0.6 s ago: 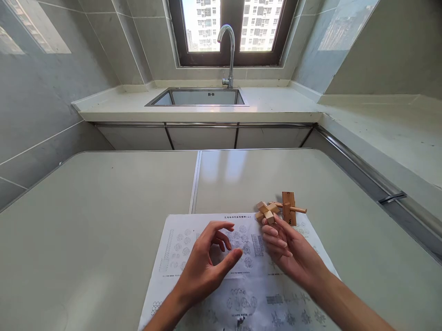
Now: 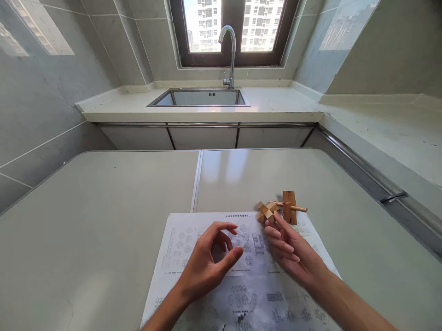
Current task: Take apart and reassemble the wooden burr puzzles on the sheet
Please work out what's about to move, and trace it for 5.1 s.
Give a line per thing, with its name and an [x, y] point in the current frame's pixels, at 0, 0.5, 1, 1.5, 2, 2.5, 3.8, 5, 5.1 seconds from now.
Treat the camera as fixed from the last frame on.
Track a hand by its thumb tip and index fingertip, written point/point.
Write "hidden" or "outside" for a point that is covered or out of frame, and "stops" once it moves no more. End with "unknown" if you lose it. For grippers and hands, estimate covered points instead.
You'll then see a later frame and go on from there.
left hand: [241, 248]/[239, 231] [241, 244]/[240, 240] [236, 245]/[220, 261] [230, 240]/[211, 262] [225, 234]/[212, 258] [226, 232]/[212, 256] [230, 237]/[216, 260] [221, 251]/[207, 257] [221, 250]/[207, 256]
right hand: [275, 212]/[275, 226] [261, 229]/[269, 243] [260, 246]/[280, 260] [262, 250]/[283, 261] [260, 249]/[282, 261] [262, 248]/[283, 260] [261, 244]/[282, 256] [257, 243]/[279, 255] [257, 243]/[279, 256]

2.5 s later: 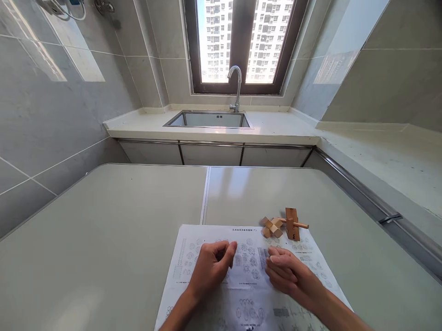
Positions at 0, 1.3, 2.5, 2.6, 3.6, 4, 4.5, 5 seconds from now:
left hand: [237, 242]/[224, 264] [241, 247]/[227, 268] [231, 261]/[219, 264] [231, 260]/[219, 264] [231, 260]/[219, 264] [232, 257]/[218, 264] [229, 250]/[215, 259] [227, 246]/[212, 256]
right hand: [270, 258]/[289, 272] [269, 254]/[288, 268] [266, 253]/[286, 267] [265, 253]/[285, 268] [287, 233]/[300, 260] [297, 228]/[302, 253] [300, 223]/[300, 243] [297, 221]/[290, 233]

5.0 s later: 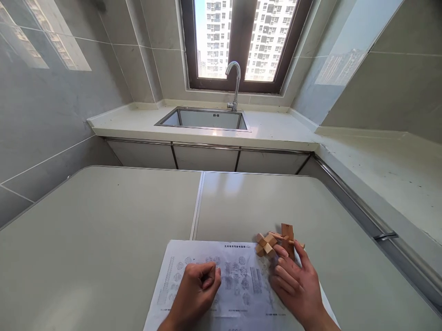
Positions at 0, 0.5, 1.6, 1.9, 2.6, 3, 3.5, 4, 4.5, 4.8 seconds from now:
flat wooden slat with side notch: [287, 239] [288, 237] [245, 294] [235, 278] [237, 283] [242, 283] [246, 262] [247, 265] stops
flat wooden slat with narrow notch: hidden hidden [248, 278] [239, 268] [243, 275] [243, 276] [215, 253] [209, 250] [203, 248] [201, 249]
flat wooden slat with oval slot: hidden hidden [242, 301] [233, 288] [235, 290] [237, 289] [243, 262] [245, 265] stops
left hand: [219, 271]/[202, 285] [219, 270]/[201, 284] [248, 325]/[248, 264] [241, 314]/[232, 253] [246, 324]/[234, 257] [244, 317]/[240, 277] [217, 253]/[219, 257] [208, 251]/[209, 248] [203, 247]/[203, 247] [200, 246]/[199, 242]
right hand: [294, 242]/[287, 257] [287, 241]/[282, 251] [232, 323]/[241, 329] [257, 287]/[254, 318] [254, 280]/[257, 305] [256, 279]/[250, 298] [261, 267]/[257, 288] [262, 271]/[237, 270] [261, 270]/[238, 276] [260, 271]/[238, 278]

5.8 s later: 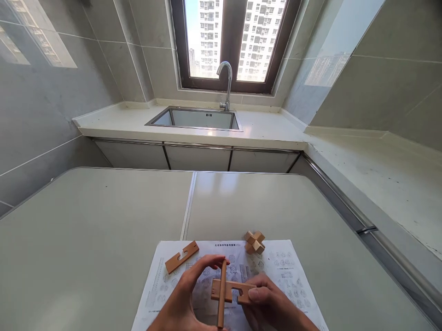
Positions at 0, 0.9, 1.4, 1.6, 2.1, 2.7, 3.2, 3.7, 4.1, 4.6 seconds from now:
flat wooden slat with side notch: [233, 291] [235, 290] [238, 294] [237, 293] [231, 288] [220, 291] [198, 309] [195, 306] [195, 298] [200, 285]
flat wooden slat with narrow notch: [182, 257] [182, 257] [182, 257] [182, 257] [182, 257] [182, 257] [182, 257] [182, 257] [185, 273] [173, 267]
flat wooden slat with oval slot: [222, 293] [220, 293] [223, 298] [221, 300] [195, 277] [191, 287] [190, 285] [190, 283] [192, 281] [192, 271]
left hand: outside/[220, 261] outside/[219, 263] outside/[221, 265] outside/[219, 267] [191, 297]/[201, 252] [185, 312]/[207, 265] [183, 294]/[203, 260] [179, 299]/[188, 267] [189, 309]/[192, 275] [193, 296]/[205, 271]
right hand: [247, 289]/[244, 314] [250, 284]/[249, 313] [253, 287]/[258, 314] [253, 286]/[264, 314] [240, 296]/[251, 318] [231, 282]/[235, 303] [206, 293]/[214, 316] [205, 283]/[222, 313] [209, 277]/[217, 285] [213, 285]/[222, 299]

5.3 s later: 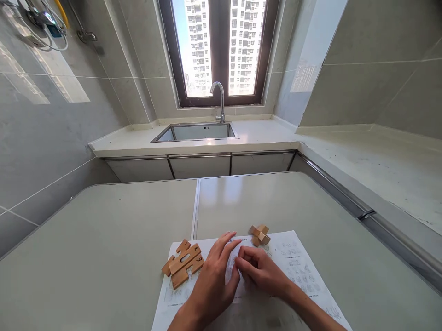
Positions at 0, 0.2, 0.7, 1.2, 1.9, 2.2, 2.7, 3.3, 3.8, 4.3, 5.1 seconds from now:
light wooden block burr puzzle: [260, 235] [260, 235] [260, 235] [260, 232] [246, 257] [241, 260] [232, 257] [229, 249] [230, 246] [234, 243] [238, 249]
left hand: [234, 265]/[244, 242] [239, 259]/[242, 238] [235, 251]/[239, 248] [236, 250]/[239, 249] [235, 252]/[245, 241] [238, 263]/[249, 250] [235, 271]/[239, 240] [235, 260]/[232, 235] [240, 257]/[235, 234] [242, 258]/[238, 231] [228, 243]/[245, 242]
right hand: [234, 259]/[243, 272] [239, 249]/[245, 265] [261, 224]/[262, 250] [261, 226]/[264, 247] [246, 275]/[251, 291] [237, 282]/[249, 293] [240, 264]/[239, 281] [232, 259]/[227, 260] [236, 254]/[234, 242] [242, 250]/[232, 240] [235, 263]/[228, 263]

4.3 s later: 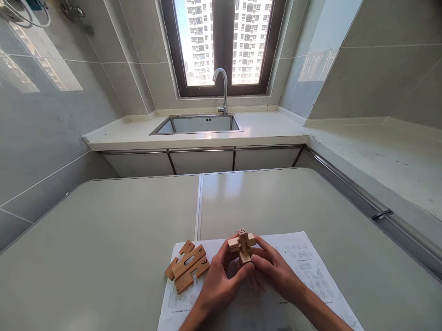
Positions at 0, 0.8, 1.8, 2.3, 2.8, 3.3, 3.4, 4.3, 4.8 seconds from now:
light wooden block burr puzzle: [242, 246] [246, 252] [245, 255] [257, 261] [249, 270] [239, 299] [238, 310] [240, 290] [234, 292]
notched light wooden block: hidden hidden hidden hidden [236, 281] [221, 272] [213, 271] [208, 282] [208, 281]
left hand: [253, 264]/[245, 233] [238, 248]/[254, 245] [237, 249]/[253, 250] [242, 254]/[263, 264] [245, 287]/[247, 287] [228, 285]/[224, 312] [223, 283]/[217, 313] [203, 294]/[196, 301] unknown
right hand: [251, 255]/[239, 242] [245, 270]/[235, 266] [243, 271]/[251, 283] [261, 274]/[257, 295] [259, 272]/[249, 287] [255, 318]/[250, 313] [257, 322]/[251, 318] [254, 285]/[259, 289] [250, 288]/[251, 286]

